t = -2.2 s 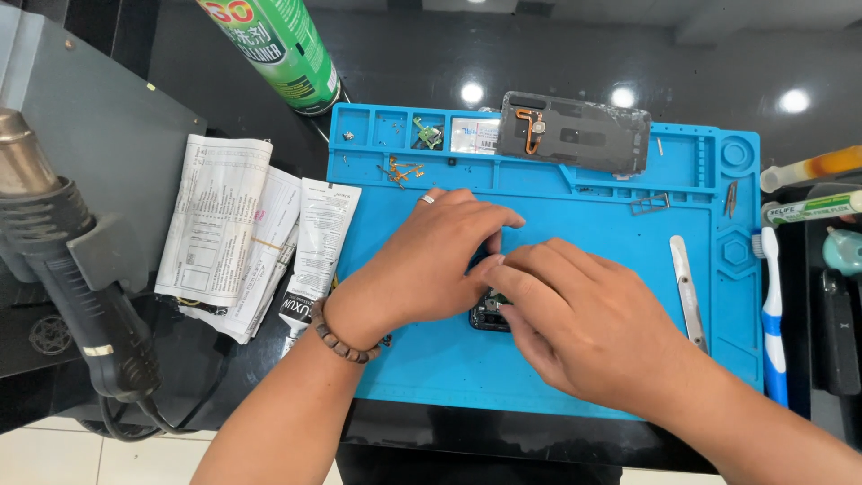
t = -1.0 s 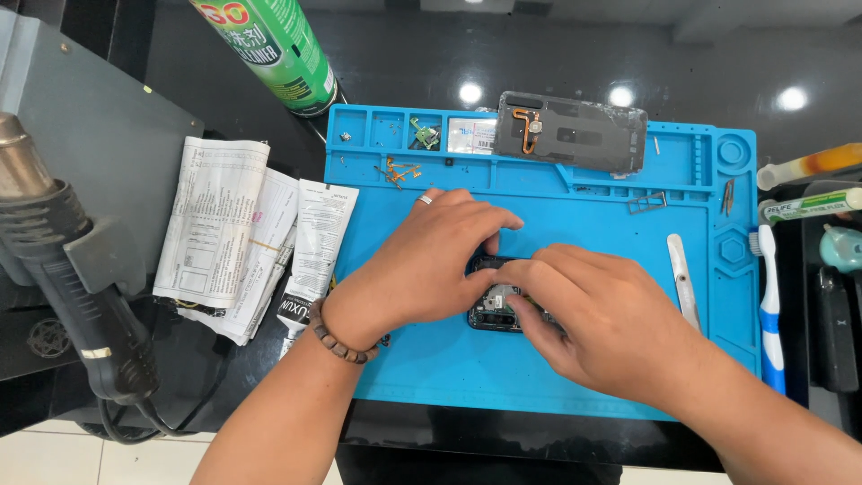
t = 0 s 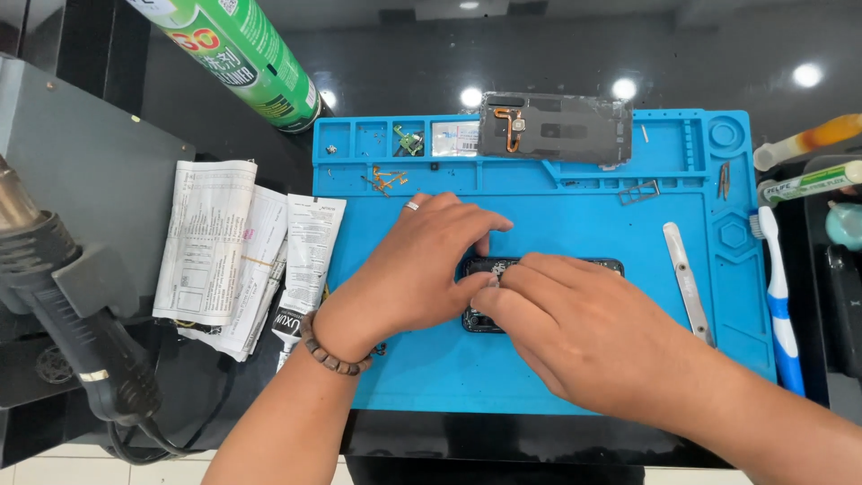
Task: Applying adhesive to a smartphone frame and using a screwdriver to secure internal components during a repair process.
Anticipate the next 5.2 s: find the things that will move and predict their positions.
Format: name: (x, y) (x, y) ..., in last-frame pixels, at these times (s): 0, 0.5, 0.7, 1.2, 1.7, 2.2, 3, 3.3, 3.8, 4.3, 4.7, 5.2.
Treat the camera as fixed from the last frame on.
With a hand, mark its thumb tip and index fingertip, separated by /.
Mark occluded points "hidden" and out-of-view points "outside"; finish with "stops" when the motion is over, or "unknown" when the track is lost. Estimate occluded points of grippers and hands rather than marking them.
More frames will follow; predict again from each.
left hand: (486, 280)/(508, 238) (498, 281)/(510, 241) (499, 279)/(509, 243) (508, 281)/(508, 243) (500, 283)/(512, 243) (506, 282)/(512, 243) stops
right hand: (504, 313)/(478, 299) (484, 327)/(497, 312) (509, 317)/(477, 309) (489, 312)/(481, 302) (532, 321)/(521, 305) (536, 318)/(528, 302) (513, 334)/(522, 309) (529, 340)/(512, 334) (522, 331)/(517, 328) (523, 340)/(531, 327) (515, 333)/(513, 317) (505, 347)/(504, 310)

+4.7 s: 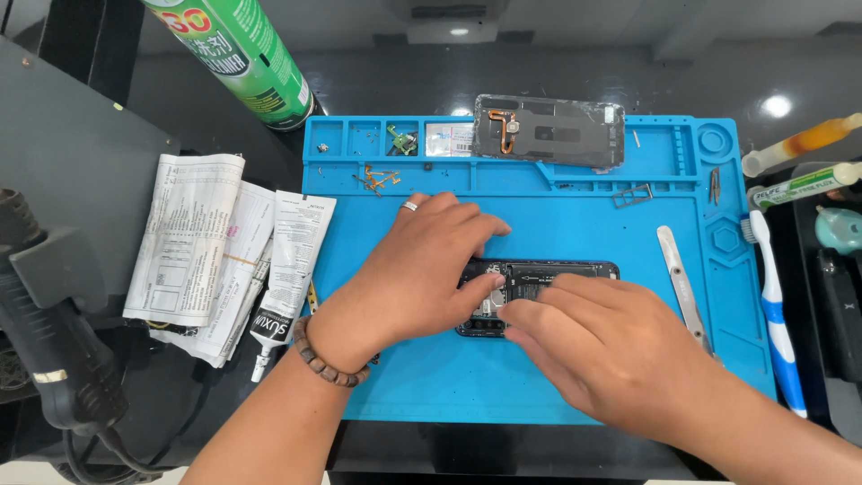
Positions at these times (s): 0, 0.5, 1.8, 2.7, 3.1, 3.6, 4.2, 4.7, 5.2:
left hand: (502, 280)/(506, 242) (501, 280)/(505, 241) (499, 277)/(501, 242) (495, 268)/(501, 244) (488, 270)/(503, 243) (496, 272)/(502, 243) (499, 253)/(501, 241) (492, 241)/(501, 238) (495, 244)/(500, 237)
right hand: (513, 331)/(510, 312) (502, 346)/(501, 306) (463, 340)/(462, 315) (475, 334)/(442, 329) (496, 333)/(454, 325) (472, 326)/(466, 333) (466, 337)/(445, 332) (484, 293)/(474, 268) (483, 291)/(474, 270)

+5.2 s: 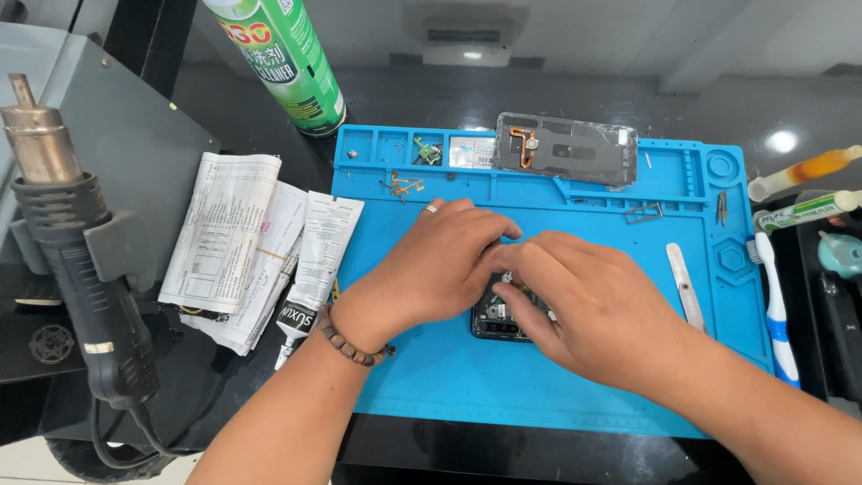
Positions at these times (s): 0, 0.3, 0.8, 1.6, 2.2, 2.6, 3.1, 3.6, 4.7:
green precision screwdriver: (525, 287) hidden hidden hidden (526, 268) hidden hidden hidden (694, 267)
opened black smartphone: (545, 306) (545, 306) (544, 306) (544, 306) (544, 306) (543, 306) (542, 306) (544, 307) (566, 305)
left hand: (515, 249)/(517, 244) (510, 251)/(517, 245) (510, 254)/(517, 248) (510, 242)/(518, 254) (491, 242)/(496, 265) (490, 246)/(507, 262) (492, 244)/(487, 268) (479, 256)/(511, 258) (567, 357)/(606, 256)
right hand: (503, 290)/(497, 270) (489, 299)/(503, 274) (500, 308)/(493, 291) (503, 280)/(496, 263) (504, 269)/(501, 251) (498, 264)/(499, 254) (516, 280)/(495, 277) (487, 272)/(500, 272) (672, 256)/(672, 233)

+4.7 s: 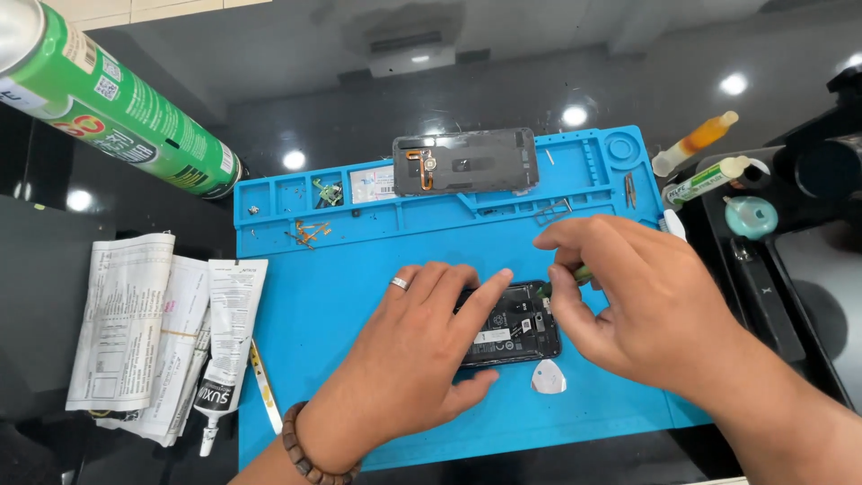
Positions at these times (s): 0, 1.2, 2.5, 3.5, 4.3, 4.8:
green precision screwdriver: (579, 276) (538, 302) hidden (519, 297) stops
opened black smartphone: (481, 329) (433, 322) stops
left hand: (495, 380)/(506, 274) (446, 366)/(459, 267) stops
right hand: (560, 266)/(551, 245) (526, 300)/(511, 278) (505, 318)/(503, 293) (499, 318)/(505, 266) (532, 309)/(506, 300) (494, 315)/(511, 284)

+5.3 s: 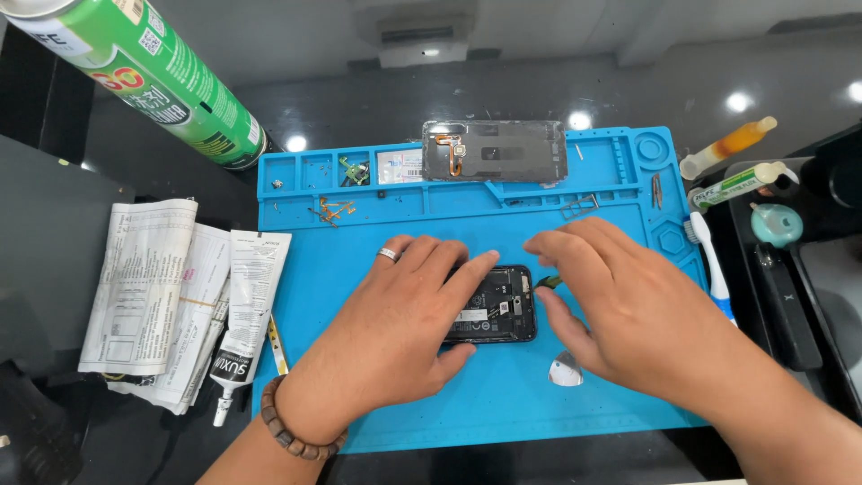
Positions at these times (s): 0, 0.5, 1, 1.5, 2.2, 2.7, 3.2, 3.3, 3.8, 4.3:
green precision screwdriver: (551, 282) (575, 260) (567, 256) (561, 259) (552, 262) (553, 263) (552, 261) (557, 264) (553, 261) (561, 253)
right hand: (542, 294)/(538, 247) (554, 261)/(569, 241) (544, 258)/(554, 231) (533, 263)/(546, 244) (552, 277)/(556, 261) (561, 275)/(550, 259) (548, 263)/(538, 244) (528, 260)/(539, 239) (521, 267)/(535, 213) (536, 254)/(533, 213)

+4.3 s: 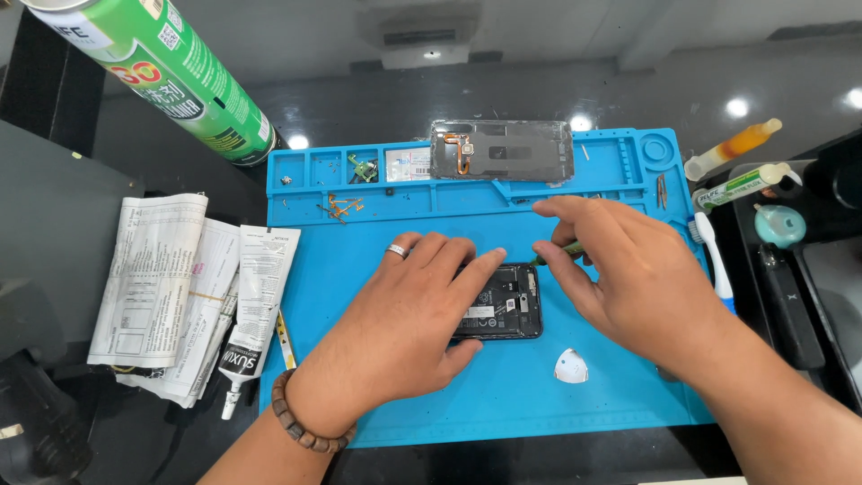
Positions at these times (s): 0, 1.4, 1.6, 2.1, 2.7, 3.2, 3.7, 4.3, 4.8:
green precision screwdriver: (568, 251) (535, 265) (539, 264) (546, 261) hidden hidden hidden hidden hidden
left hand: (478, 348)/(498, 255) (477, 348)/(497, 256) (476, 348)/(498, 256) (477, 346)/(497, 256) (494, 341)/(506, 252) (529, 274)/(552, 254) (542, 268)/(532, 268) (539, 263)/(526, 264) (543, 284)/(546, 239)
right hand: (544, 251)/(542, 211) (537, 272)/(545, 269) (521, 266)/(555, 246) (521, 273)/(549, 241) (525, 268)/(524, 228) (532, 254)/(551, 252) (540, 261)/(530, 246) (550, 256)/(541, 246) (540, 259)/(548, 235)

